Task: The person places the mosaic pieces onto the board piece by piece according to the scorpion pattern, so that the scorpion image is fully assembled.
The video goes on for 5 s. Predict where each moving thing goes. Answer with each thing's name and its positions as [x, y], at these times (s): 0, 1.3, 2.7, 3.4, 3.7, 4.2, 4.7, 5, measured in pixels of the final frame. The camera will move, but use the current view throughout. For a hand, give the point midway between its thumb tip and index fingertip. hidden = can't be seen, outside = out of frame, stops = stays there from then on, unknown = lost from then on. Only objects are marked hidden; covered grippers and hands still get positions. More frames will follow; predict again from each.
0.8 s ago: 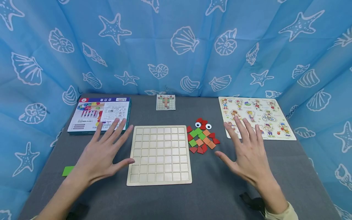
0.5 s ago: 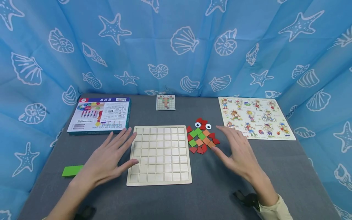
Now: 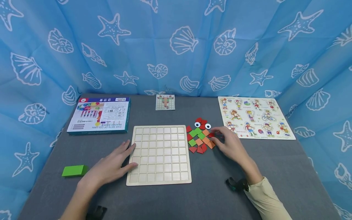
red quarter-circle tile: [211, 135] [200, 138] [181, 136] stops
green square tile: [194, 133] [194, 133] hidden [194, 133] [194, 133] [188, 131] [175, 135] [174, 137]
right hand: [215, 135] [203, 137] [187, 134] [196, 134] [198, 134] [192, 131] [180, 137] [179, 138]

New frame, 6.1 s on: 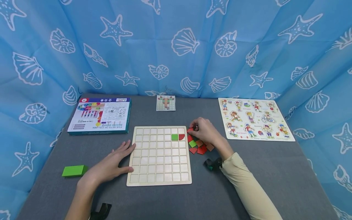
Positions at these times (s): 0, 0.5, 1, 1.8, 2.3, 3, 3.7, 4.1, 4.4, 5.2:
red quarter-circle tile: [190, 130] [190, 128] [178, 129] [175, 131] stops
round white eye tile: hidden hidden hidden hidden hidden [197, 125] [198, 125] [195, 125] [185, 128] [167, 131]
right hand: [193, 131] [192, 129] [182, 128] [180, 130] [193, 128] [203, 126] [201, 126] [197, 125] [188, 127] [170, 129]

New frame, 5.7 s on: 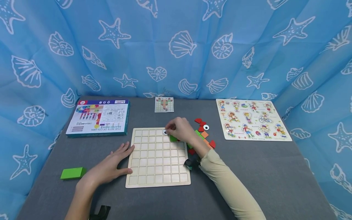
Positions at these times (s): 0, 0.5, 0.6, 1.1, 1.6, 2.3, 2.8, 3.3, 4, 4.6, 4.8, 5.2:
red quarter-circle tile: [198, 121] [198, 121] [198, 121] [198, 121] [197, 122] [182, 129] [170, 133] [165, 138] stops
right hand: [169, 131] [183, 127] [188, 126] [202, 120] [200, 121] [184, 129] [172, 134] [168, 137] [170, 138] [193, 133] [202, 133] [208, 134]

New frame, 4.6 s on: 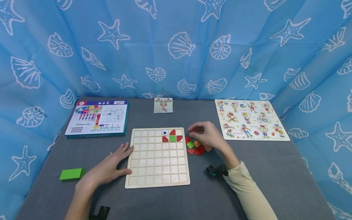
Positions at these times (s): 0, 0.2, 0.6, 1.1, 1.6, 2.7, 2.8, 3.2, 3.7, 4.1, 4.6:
orange square tile: [204, 134] [204, 134] [204, 134] [204, 134] [203, 132] [161, 140] stops
right hand: [192, 133] [201, 133] [207, 134] [208, 135] [206, 132] [164, 141] [163, 140] [164, 141] [185, 141] [199, 139] [203, 131]

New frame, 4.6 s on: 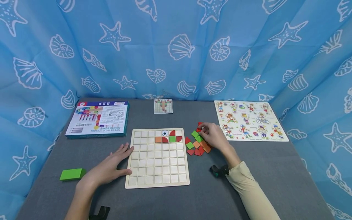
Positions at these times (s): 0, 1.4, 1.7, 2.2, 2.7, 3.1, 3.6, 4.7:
red quarter-circle tile: [199, 130] [180, 135] [166, 137] [152, 139] stops
right hand: [202, 131] [184, 136] [168, 138] [154, 141] [154, 141] [153, 142] [155, 142] [196, 134]

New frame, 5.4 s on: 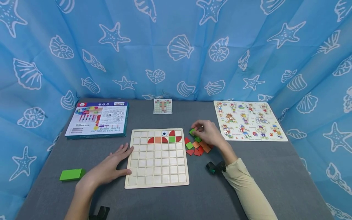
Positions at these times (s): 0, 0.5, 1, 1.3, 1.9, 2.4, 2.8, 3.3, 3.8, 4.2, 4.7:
green square tile: [193, 132] [173, 138] [152, 141] [146, 140] [144, 141] stops
red quarter-circle tile: [200, 123] [200, 123] [200, 123] [200, 123] [200, 123] [200, 123] [200, 123] [200, 123] [201, 123] [194, 124] [165, 136]
right hand: [195, 132] [178, 137] [156, 142] [149, 142] [147, 141] [153, 140] [172, 135] [198, 125] [202, 124] [196, 124] [168, 136]

